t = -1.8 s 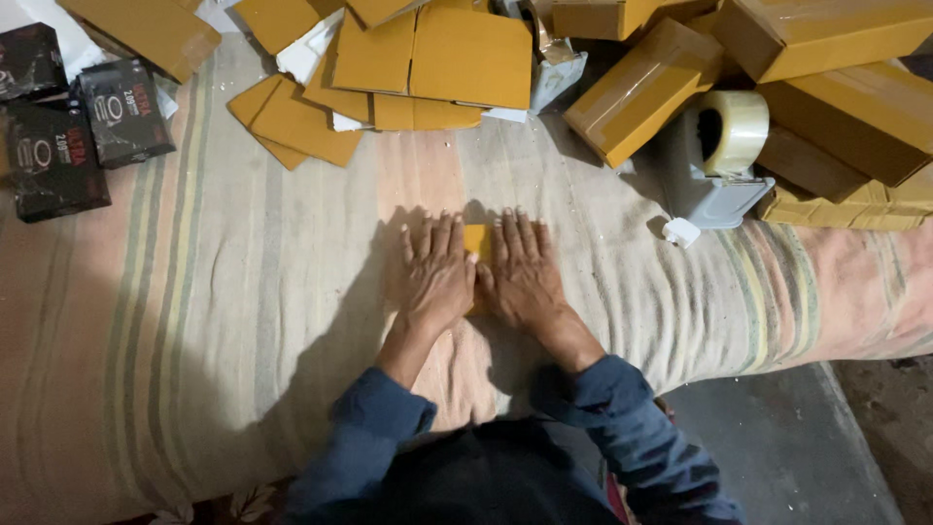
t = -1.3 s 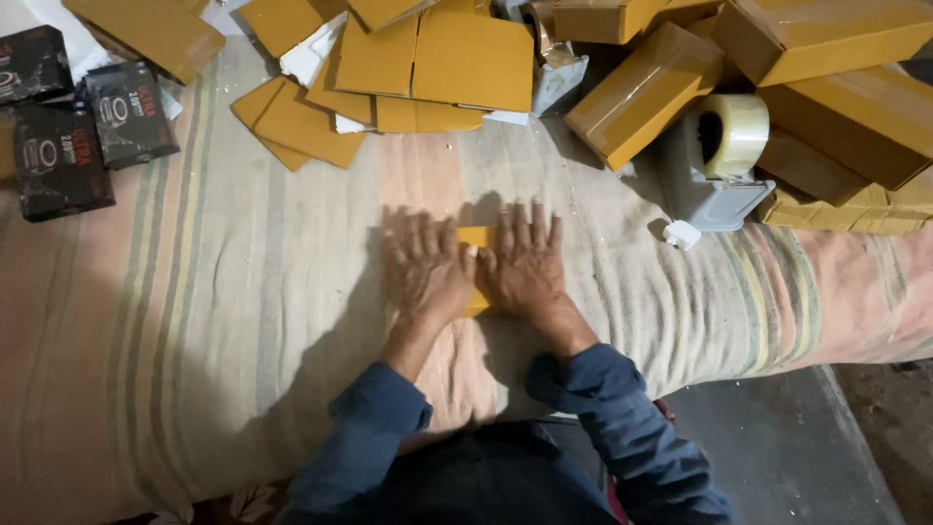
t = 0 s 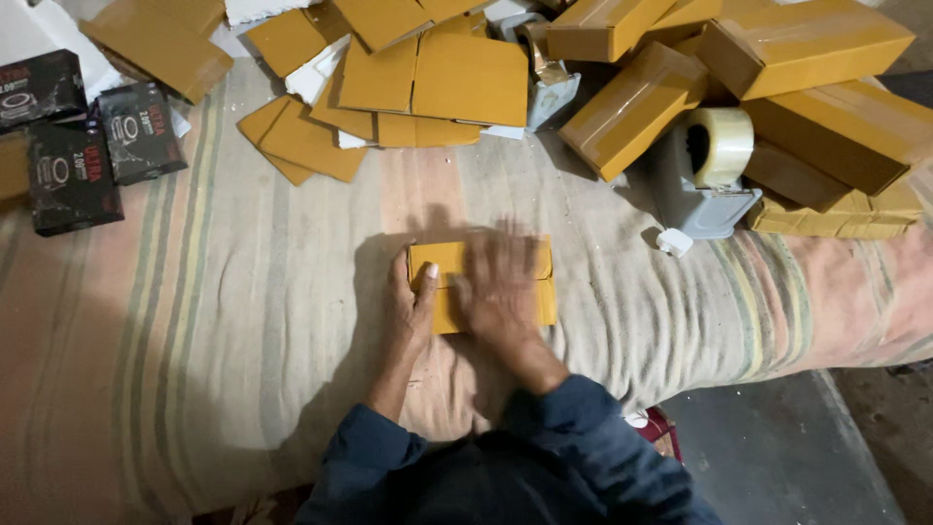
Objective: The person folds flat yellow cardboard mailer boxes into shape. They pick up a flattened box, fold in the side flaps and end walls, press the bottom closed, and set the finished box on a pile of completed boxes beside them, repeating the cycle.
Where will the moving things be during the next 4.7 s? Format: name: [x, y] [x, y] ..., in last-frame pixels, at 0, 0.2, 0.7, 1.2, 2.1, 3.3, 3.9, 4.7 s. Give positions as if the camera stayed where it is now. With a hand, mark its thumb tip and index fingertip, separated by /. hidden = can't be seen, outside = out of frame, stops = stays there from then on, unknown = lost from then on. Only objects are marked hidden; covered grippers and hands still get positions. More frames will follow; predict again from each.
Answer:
yellow cardboard box: [481, 286] [479, 280] [493, 287] [112, 460] hidden hidden hidden hidden
yellow cardboard box with a creased flap: [433, 77] [433, 77] [433, 77] [433, 77] [430, 105] [455, 262] [488, 299] [479, 290]
flattened yellow cardboard box: [401, 127] [401, 127] [401, 127] [401, 127] [392, 156] [282, 232] [272, 230] [272, 230]
left hand: [432, 264]/[410, 239] [415, 259]/[408, 239] [403, 269]/[410, 239] [416, 266]/[418, 249] [381, 163]/[396, 177] [285, 316]/[314, 301] [368, 298]/[383, 273] [452, 380]/[378, 299]
right hand: [457, 276]/[477, 233] [428, 276]/[435, 229] [540, 286]/[570, 240] [309, 408]/[279, 355] [499, 332]/[507, 298] [546, 294]/[540, 294] [636, 265]/[615, 229] [564, 273]/[566, 235]

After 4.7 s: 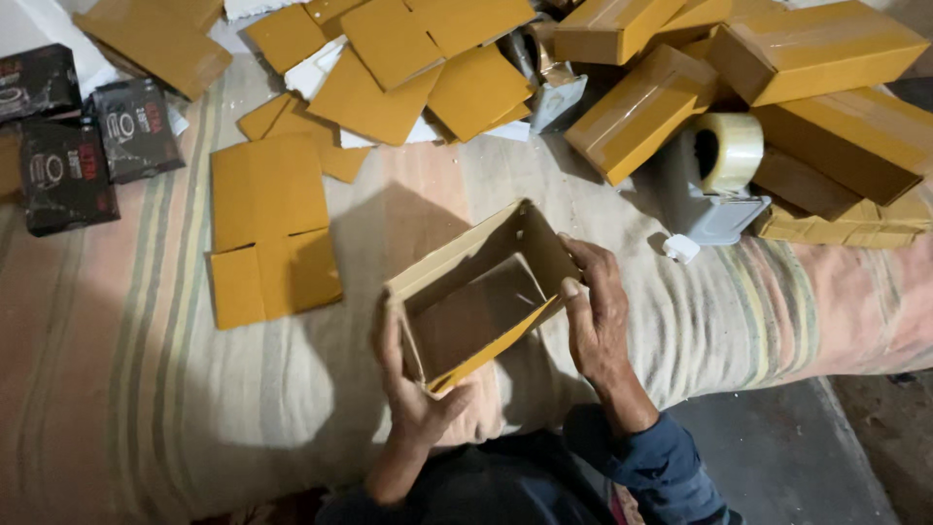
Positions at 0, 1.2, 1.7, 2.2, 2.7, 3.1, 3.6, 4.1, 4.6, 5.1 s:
yellow cardboard box with a creased flap: [484, 296] [472, 280] [470, 283] [476, 281] [471, 283] [463, 289] [462, 287] [468, 283] stops
left hand: [454, 385]/[380, 303] [423, 290]/[391, 233] [392, 297]/[394, 260] [393, 293]/[396, 255] [471, 263]/[456, 231] [422, 248]/[409, 251] [484, 246]/[474, 241] [495, 252]/[493, 219] [430, 266]/[424, 244] [439, 261]/[440, 229]
right hand: [568, 277]/[570, 239] [526, 277]/[556, 214] [422, 285]/[431, 235] [409, 283]/[420, 232] [492, 254]/[500, 217] [503, 265]/[501, 224] [508, 259]/[510, 219] [506, 258]/[510, 217] [457, 261]/[460, 239] [494, 284]/[515, 223]

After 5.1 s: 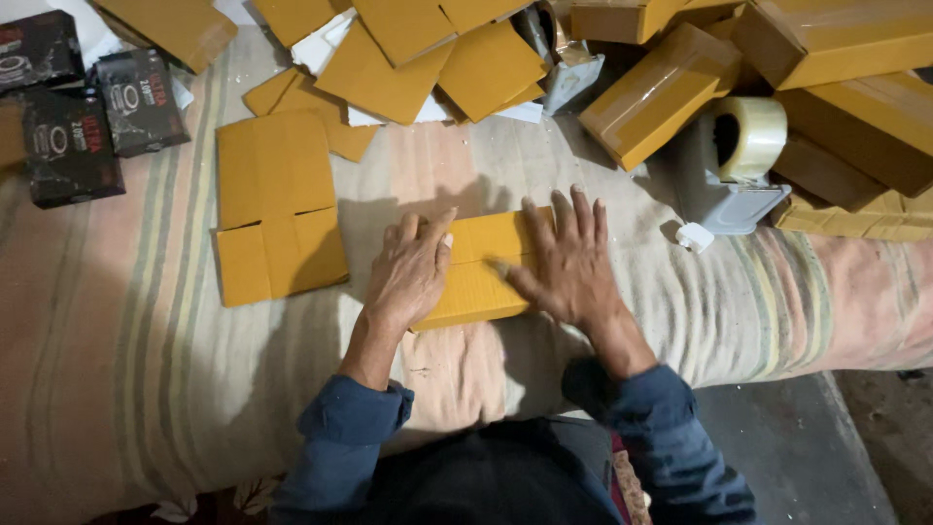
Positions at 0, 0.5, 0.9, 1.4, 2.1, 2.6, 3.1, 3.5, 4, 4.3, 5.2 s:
yellow cardboard box with a creased flap: [481, 268] [476, 265] [479, 263] [477, 261] [476, 259] [478, 259] [473, 263] [476, 265] [484, 255] [484, 234] [487, 259]
left hand: [446, 244]/[447, 212] [453, 326]/[437, 252] [450, 331]/[435, 259] [455, 315]/[434, 260] [453, 274]/[439, 236] [460, 278]/[457, 238] [449, 265]/[437, 223] [428, 264]/[416, 231] [446, 282]/[398, 193] [423, 260]/[408, 205] [458, 302]/[461, 276]
right hand: [502, 269]/[525, 208] [483, 282]/[477, 229] [497, 289]/[488, 234] [532, 301]/[535, 240] [455, 310]/[479, 237] [461, 290]/[481, 230] [483, 255]/[504, 207] [539, 240]/[544, 226] [588, 251]/[548, 201] [537, 282]/[563, 196] [546, 286]/[565, 230]

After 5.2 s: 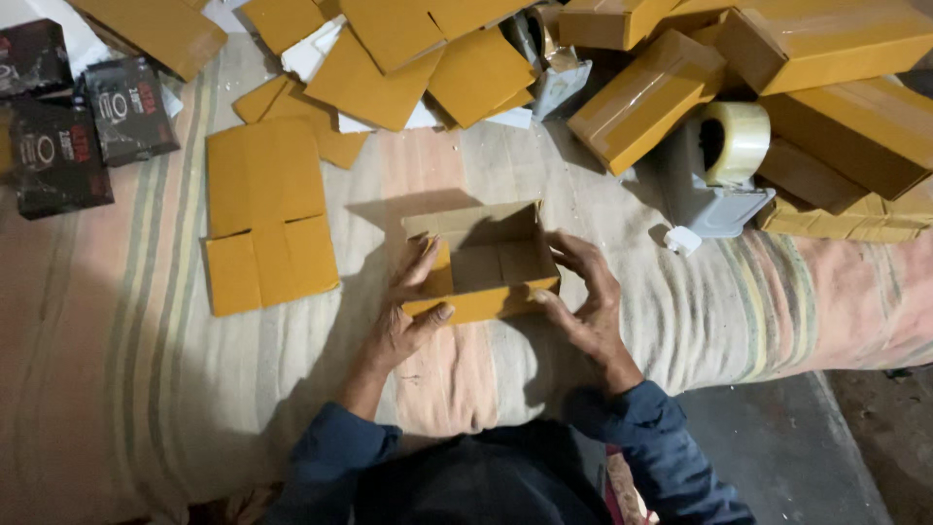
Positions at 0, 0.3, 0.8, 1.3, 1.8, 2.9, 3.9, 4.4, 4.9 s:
yellow cardboard box with a creased flap: [480, 264] [482, 264] [474, 270] [472, 267] [474, 278] stops
left hand: [451, 307]/[454, 282] [456, 315]/[459, 279] [453, 312]/[442, 269] [435, 277]/[389, 228] [406, 293]/[399, 240] [494, 241]/[488, 240] [462, 242]/[458, 241] stops
right hand: [539, 290]/[556, 234] [538, 298]/[546, 251] [522, 326]/[525, 262] [507, 250]/[540, 205] [429, 278]/[448, 230] [502, 250]/[512, 241] [481, 245]/[491, 235] [481, 241]/[484, 236] [473, 236]/[482, 230]

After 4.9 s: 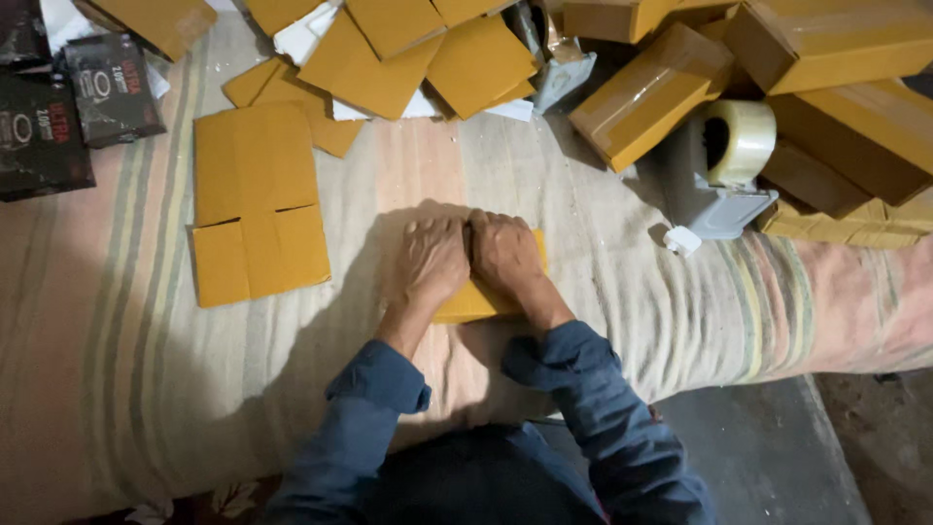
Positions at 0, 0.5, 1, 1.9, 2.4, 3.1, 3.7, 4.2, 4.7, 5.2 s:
left hand: [459, 239]/[455, 229] [463, 323]/[463, 258] [439, 326]/[432, 250] [461, 277]/[450, 234] [435, 275]/[417, 233] [497, 245]/[490, 224] [457, 231]/[449, 232] [470, 227]/[459, 228] [461, 226]/[456, 219] [467, 335]/[475, 258]
right hand: [469, 229]/[478, 223] [460, 312]/[471, 242] [505, 298]/[505, 237] [475, 289]/[487, 236] [420, 252]/[427, 234] [520, 240]/[531, 233] [525, 233]/[531, 227] [525, 228]/[532, 227] [487, 234]/[496, 230] [465, 335]/[487, 238]

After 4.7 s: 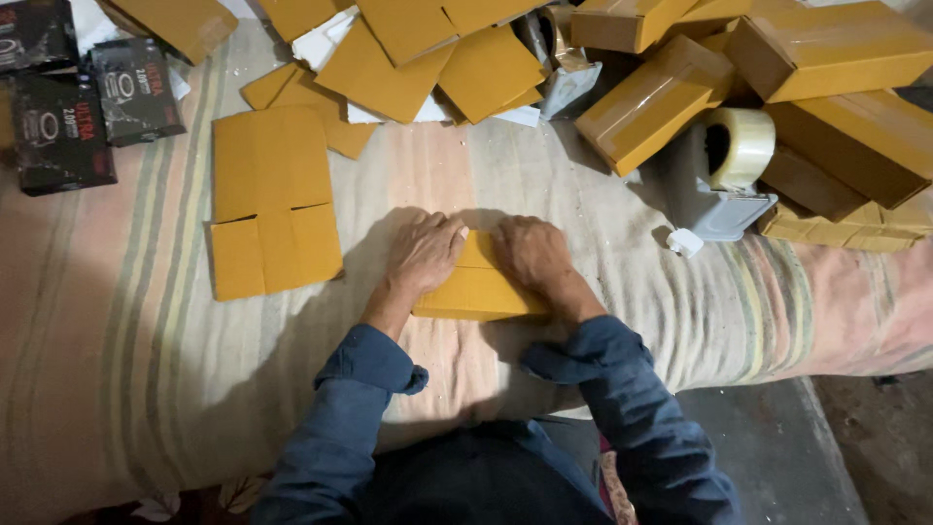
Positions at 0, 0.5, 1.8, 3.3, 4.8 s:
left hand: [466, 229]/[461, 222] [471, 336]/[481, 260] [467, 260]/[460, 223] [460, 246]/[444, 238] [444, 241]/[430, 231]
right hand: [492, 237]/[501, 233] [469, 336]/[492, 240] [495, 266]/[513, 227] [489, 244]/[508, 229] [466, 234]/[478, 238]

